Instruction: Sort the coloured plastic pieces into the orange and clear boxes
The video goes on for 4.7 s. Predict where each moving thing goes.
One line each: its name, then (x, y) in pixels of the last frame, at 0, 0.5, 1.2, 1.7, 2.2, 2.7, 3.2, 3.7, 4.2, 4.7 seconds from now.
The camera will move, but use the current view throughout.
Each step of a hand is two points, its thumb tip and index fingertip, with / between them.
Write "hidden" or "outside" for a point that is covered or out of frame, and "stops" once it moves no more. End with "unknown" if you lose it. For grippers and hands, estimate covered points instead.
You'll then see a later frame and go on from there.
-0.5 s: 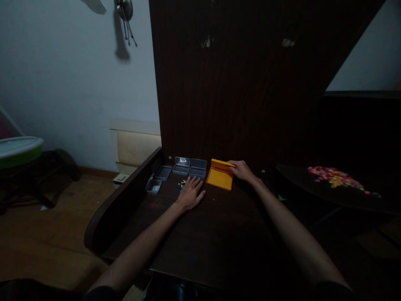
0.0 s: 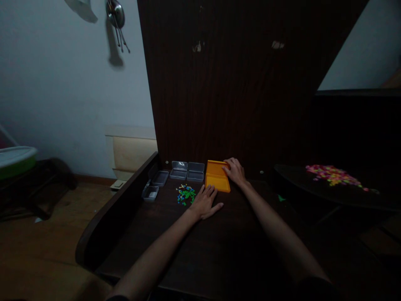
left hand: (223, 204)/(218, 190) (193, 189)/(193, 184) (166, 178)/(177, 182) (186, 191)/(181, 180) (194, 195)/(187, 182) (191, 188)/(190, 182) (212, 221)/(213, 206) (212, 226)/(213, 207) stops
right hand: (223, 167)/(222, 163) (213, 193)/(210, 186) (177, 202)/(181, 181) (188, 180)/(183, 179) (221, 203)/(212, 205) (248, 215)/(239, 212) (224, 222)/(221, 206) (222, 224)/(218, 207) unknown

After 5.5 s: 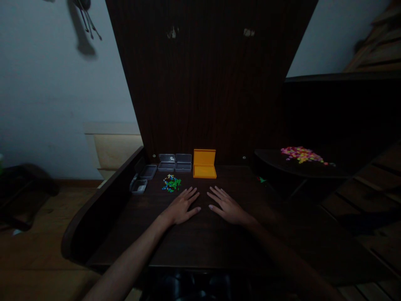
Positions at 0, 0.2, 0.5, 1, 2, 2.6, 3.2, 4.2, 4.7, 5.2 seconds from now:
left hand: (201, 210)/(200, 194) (201, 210)/(201, 194) (200, 210)/(200, 194) (201, 210)/(200, 194) (196, 179)/(197, 177) (195, 179)/(197, 181) (194, 182)/(197, 183) (196, 180)/(197, 176) (178, 187)/(174, 175) (182, 190)/(178, 175)
right hand: (209, 207)/(206, 194) (209, 207)/(206, 194) (209, 207)/(206, 194) (210, 207)/(207, 194) (214, 160)/(214, 160) (214, 160)/(214, 161) (218, 160)/(217, 161) (215, 162)/(216, 162) (223, 171)/(222, 174) (221, 181)/(219, 181)

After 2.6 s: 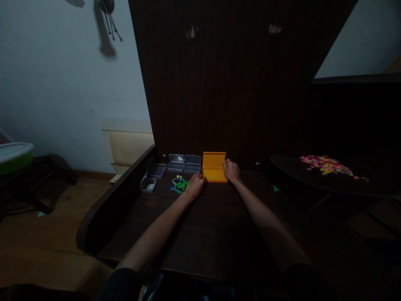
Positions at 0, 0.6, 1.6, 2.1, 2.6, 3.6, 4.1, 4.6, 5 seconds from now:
pile of green, blue and white plastic pieces: (179, 184) (179, 184) (179, 184) (182, 183) (184, 185) (207, 207) (214, 214) (209, 214) (209, 214)
left hand: (204, 182)/(205, 183) (202, 184)/(206, 186) (204, 183)/(206, 178) (187, 189)/(183, 175) (190, 192)/(186, 176) (212, 214)/(213, 199) (220, 221)/(223, 203) (206, 185)/(209, 179) (205, 185)/(208, 180)
right hand: (225, 163)/(224, 164) (229, 164)/(228, 164) (225, 165)/(226, 166) (234, 176)/(232, 179) (231, 186)/(228, 186) (230, 187)/(226, 189) (231, 187)/(227, 188) (234, 175)/(231, 178) (229, 164)/(229, 164)

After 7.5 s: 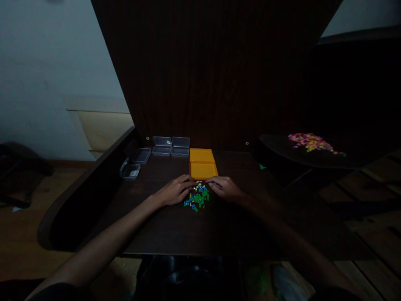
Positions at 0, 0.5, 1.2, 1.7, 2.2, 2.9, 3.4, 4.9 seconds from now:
left hand: (191, 188)/(199, 186) (187, 190)/(194, 190) (192, 194)/(199, 190) (194, 195)/(198, 195) (193, 195)/(199, 194) (194, 194)/(196, 195) (193, 194)/(194, 196) (195, 186)/(194, 186)
right hand: (210, 184)/(205, 184) (213, 197)/(207, 196) (214, 196)/(208, 190) (213, 194)/(208, 194) (214, 191)/(211, 194) (218, 193)/(215, 193) (220, 193)/(214, 194) (211, 171)/(206, 172)

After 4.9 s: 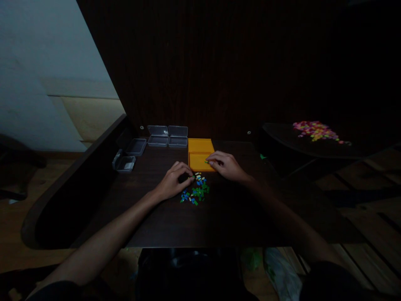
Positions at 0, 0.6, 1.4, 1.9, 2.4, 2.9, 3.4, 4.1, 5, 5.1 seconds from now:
small green plastic piece: (193, 176) (198, 174) (209, 162) stops
left hand: (194, 179)/(193, 178) (197, 178)/(197, 175) (188, 181)/(191, 179) (196, 199)/(201, 194) (196, 196)/(200, 191) (193, 194)/(199, 192) (193, 194)/(198, 193) (196, 195)/(199, 195) (199, 157)/(201, 156) (199, 157)/(202, 155)
right hand: (210, 163)/(205, 163) (199, 177)/(198, 174) (212, 164)/(210, 163) (209, 191)/(203, 186) (208, 194)/(203, 188) (209, 194)/(204, 187) (209, 194)/(203, 189) (209, 194)/(205, 190) (213, 193)/(211, 194) (214, 193)/(213, 194)

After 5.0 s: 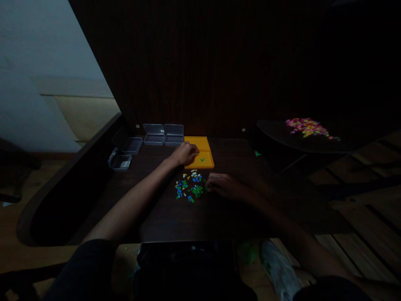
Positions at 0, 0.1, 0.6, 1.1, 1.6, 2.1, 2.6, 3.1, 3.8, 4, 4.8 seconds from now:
left hand: (195, 154)/(197, 154) (195, 155)/(198, 153) (195, 191)/(204, 190) (195, 192)/(199, 194) (195, 190)/(196, 193) (196, 191)/(195, 195) (194, 163)/(196, 163) (191, 157)/(196, 155) (200, 183)/(203, 184) (199, 182)/(200, 184) (198, 170)/(199, 170)
right hand: (209, 189)/(207, 190) (210, 189)/(209, 190) (210, 189)/(210, 189) (213, 190)/(211, 189) (209, 174)/(209, 174) (209, 160)/(208, 160) (211, 157)/(206, 157) (208, 189)/(202, 180) (209, 186)/(207, 188) (211, 186)/(209, 188) (219, 188)/(211, 187)

